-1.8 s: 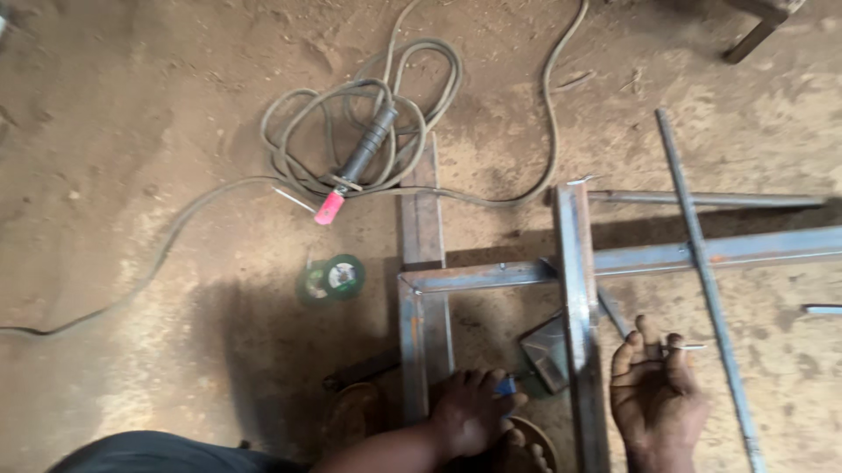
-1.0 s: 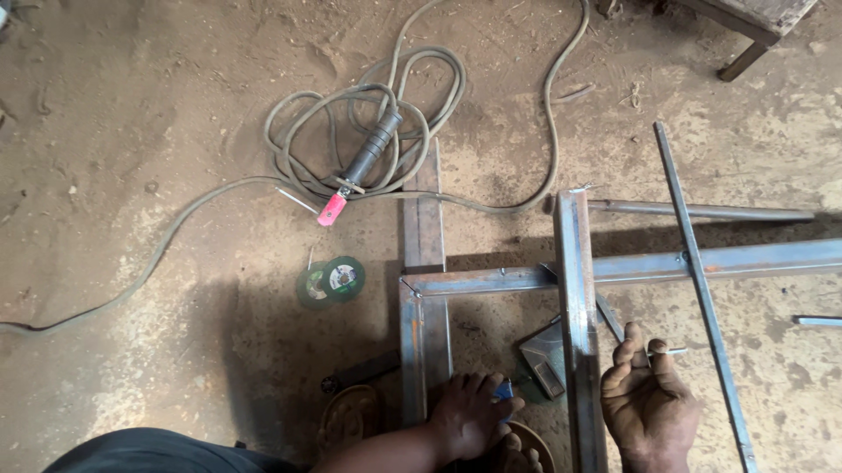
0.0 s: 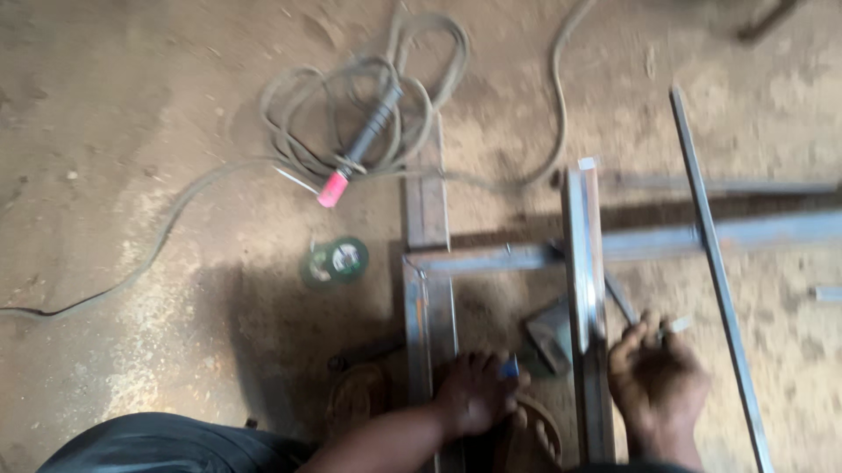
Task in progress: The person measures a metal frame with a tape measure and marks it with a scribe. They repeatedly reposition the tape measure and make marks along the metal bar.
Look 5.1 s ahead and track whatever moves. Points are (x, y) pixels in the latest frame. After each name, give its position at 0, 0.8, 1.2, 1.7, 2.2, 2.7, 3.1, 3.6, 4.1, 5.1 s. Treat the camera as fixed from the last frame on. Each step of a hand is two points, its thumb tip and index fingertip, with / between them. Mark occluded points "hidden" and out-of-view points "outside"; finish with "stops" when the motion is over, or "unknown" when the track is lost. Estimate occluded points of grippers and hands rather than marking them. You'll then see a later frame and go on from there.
blue tape measure: (507, 371) (503, 358) (504, 359) (546, 347) (538, 319) (511, 290) (533, 315) (491, 292) (484, 284) (512, 296)
thin white chalk scribe: (675, 326) (658, 249) (678, 255) (590, 323) (648, 305) (713, 287) (657, 294) (657, 284) (657, 275) (632, 278)
left hand: (513, 408)/(523, 376) (508, 395)/(520, 365) (505, 394)/(520, 368) (559, 370)/(559, 334) (556, 357)/(564, 276) (536, 314)/(544, 245) (540, 339)/(565, 263) (502, 294)/(495, 288) (504, 284)/(492, 275) (531, 294)/(514, 284)
right hand: (672, 328)/(664, 313) (585, 276)/(653, 245) (630, 272)/(671, 253) (583, 353)/(575, 338) (616, 328)/(634, 338) (691, 308)/(701, 307) (637, 335)/(641, 322) (655, 296)/(654, 285) (667, 280)/(651, 300) (623, 282)/(614, 296)

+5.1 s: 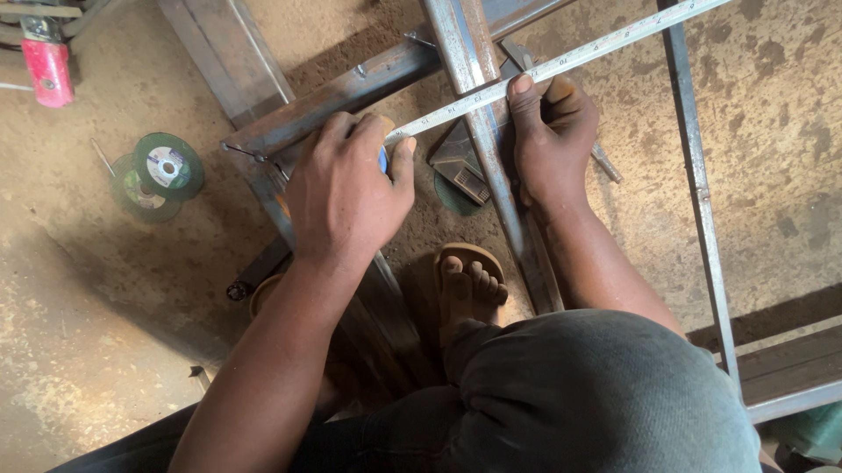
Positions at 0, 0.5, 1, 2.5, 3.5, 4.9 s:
blue tape measure: (383, 158) (441, 118) (443, 116) (442, 115) (444, 114) (442, 103)
thin white chalk scribe: (529, 66) hidden hidden hidden hidden (477, 110)
left hand: (404, 145)/(380, 140) (450, 128)/(434, 113) (453, 125)/(430, 102) (449, 127)/(432, 111) (453, 120)/(433, 105) (444, 113)/(430, 103)
right hand: (519, 77)/(514, 101) (513, 80)/(508, 102) (513, 79)/(507, 100) (511, 78)/(509, 107) (511, 77)/(509, 104) (478, 128)/(490, 124)

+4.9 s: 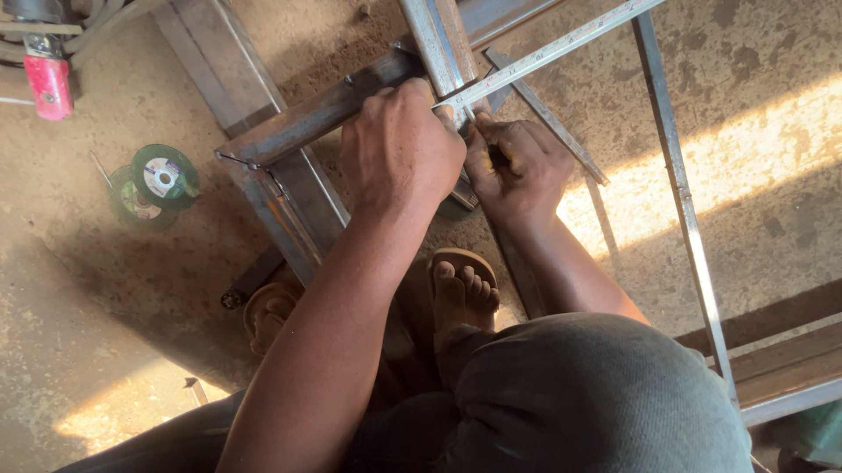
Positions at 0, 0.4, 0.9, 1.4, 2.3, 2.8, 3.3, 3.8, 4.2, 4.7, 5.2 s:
blue tape measure: (435, 109) (436, 108) (435, 106) (431, 140) (443, 141) stops
thin white chalk scribe: (470, 116) (469, 114) (470, 117) (489, 110) (522, 98) (523, 99) hidden hidden hidden hidden hidden
left hand: (437, 119)/(424, 109) (438, 119)/(423, 112) (437, 118)/(421, 104) (440, 140)/(426, 145) (446, 156)/(428, 136) (451, 157)/(433, 143) (451, 155)/(432, 140) (453, 158)/(434, 134) (453, 152)/(436, 132) (451, 151)/(434, 136) (460, 141)/(435, 132)
right hand: (471, 133)/(482, 130) (471, 133)/(479, 132) (475, 137)/(482, 136) (527, 117)/(520, 115) (523, 106)/(515, 120) stops

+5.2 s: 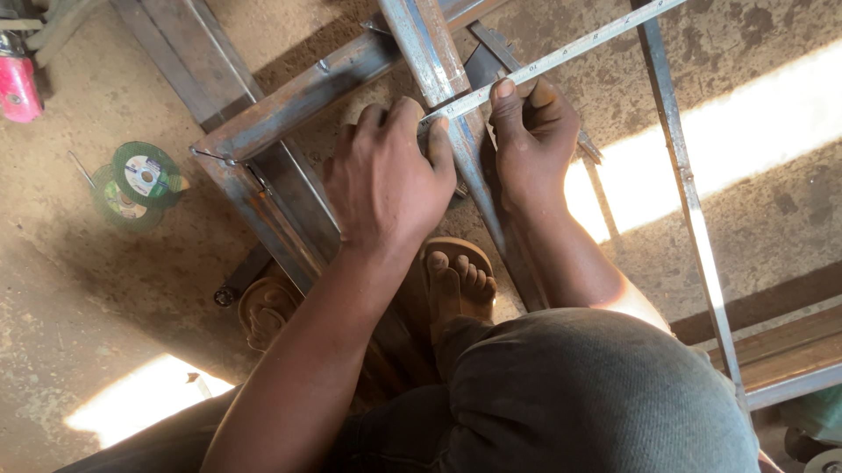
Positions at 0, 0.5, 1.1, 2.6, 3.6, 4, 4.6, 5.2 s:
blue tape measure: (422, 129) (417, 125) (417, 121) (390, 188) (404, 213) stops
thin white chalk scribe: hidden (530, 80) (453, 122) hidden (484, 194) (484, 195) (479, 201) (473, 200)
short narrow steel bar: (534, 92) (534, 92) (534, 92) (538, 91) (444, 155) (449, 152) (446, 161) (445, 162)
left hand: (437, 128)/(410, 120) (431, 125)/(408, 124) (430, 122)/(412, 122) (411, 182)/(393, 164) (425, 121)/(404, 105) (435, 122)/(410, 106) (430, 128)/(404, 113) (427, 128)/(407, 114)
right hand: (503, 83)/(493, 94) (522, 102)/(512, 101) (458, 144)/(469, 143) (556, 144)/(563, 140) (462, 219)/(479, 205) (463, 219)/(480, 207) (456, 229)/(474, 212) (453, 232)/(470, 211)

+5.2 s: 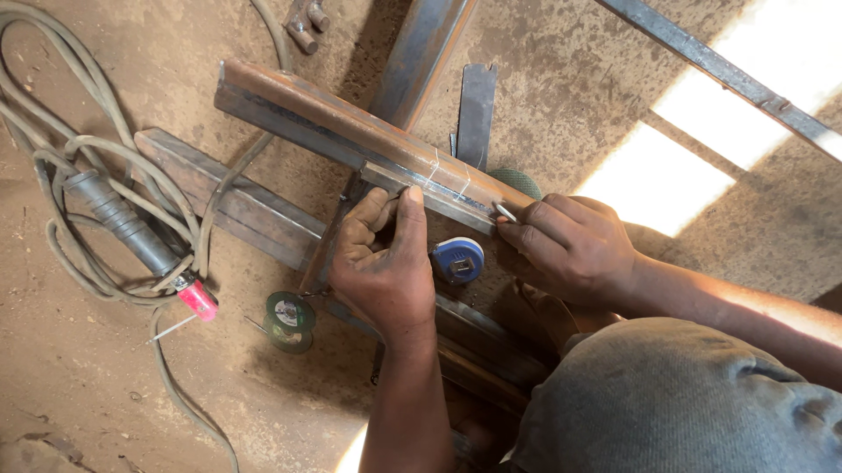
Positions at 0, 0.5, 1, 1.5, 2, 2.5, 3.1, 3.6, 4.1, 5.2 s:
thin white chalk scribe: (505, 213) (506, 214) (506, 212) (507, 213) (472, 184) (432, 182) (429, 190) (457, 205) hidden hidden
short narrow steel bar: (449, 205) (449, 207) (451, 206) (450, 205) (455, 213) (465, 218) (462, 220) (459, 219) (453, 217) (447, 204)
left hand: (409, 194)/(390, 189) (410, 196)/(389, 192) (411, 197)/(389, 192) (471, 231)/(402, 191) (468, 230)/(398, 185) (469, 230)/(401, 183) (462, 229)/(394, 183) (461, 229)/(392, 183) (458, 224)/(390, 181) (461, 221)/(391, 174)
right hand: (503, 254)/(506, 229) (501, 255)/(506, 230) (497, 254)/(506, 230) (499, 257)/(505, 232) (494, 186)/(473, 177) (459, 175)/(447, 166) (455, 175)/(430, 174) (478, 188)/(451, 187) (453, 185)/(439, 192) (458, 185)/(448, 189)

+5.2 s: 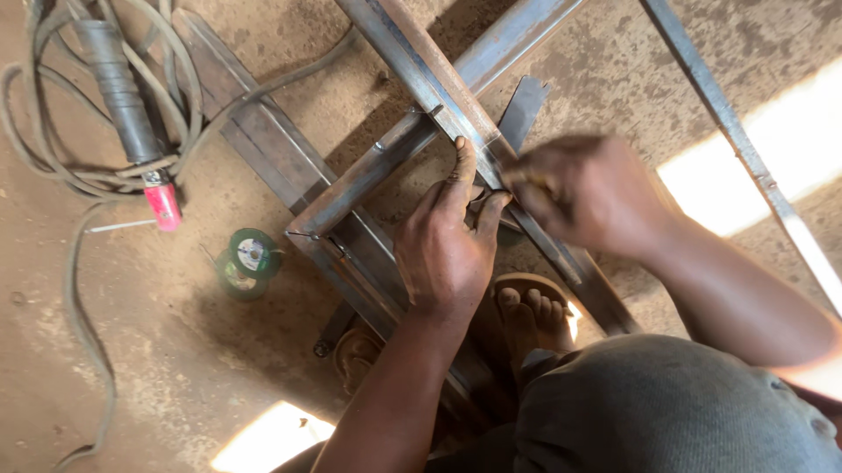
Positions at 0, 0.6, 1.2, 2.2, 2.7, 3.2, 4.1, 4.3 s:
thin white chalk scribe: hidden hidden (550, 214) (576, 197) (574, 219) (574, 227) stops
left hand: (504, 204)/(463, 140) (502, 195)/(458, 132) (466, 128)/(456, 158) (476, 144)/(461, 182) (482, 123)/(462, 163) (483, 135)/(468, 172) (480, 142)/(466, 180) (482, 143)/(467, 178)
right hand: (524, 166)/(512, 168) (549, 213)/(549, 189) (541, 238)/(528, 231) (525, 247)/(569, 185) (544, 247)/(554, 211) (544, 250)/(553, 218) stops

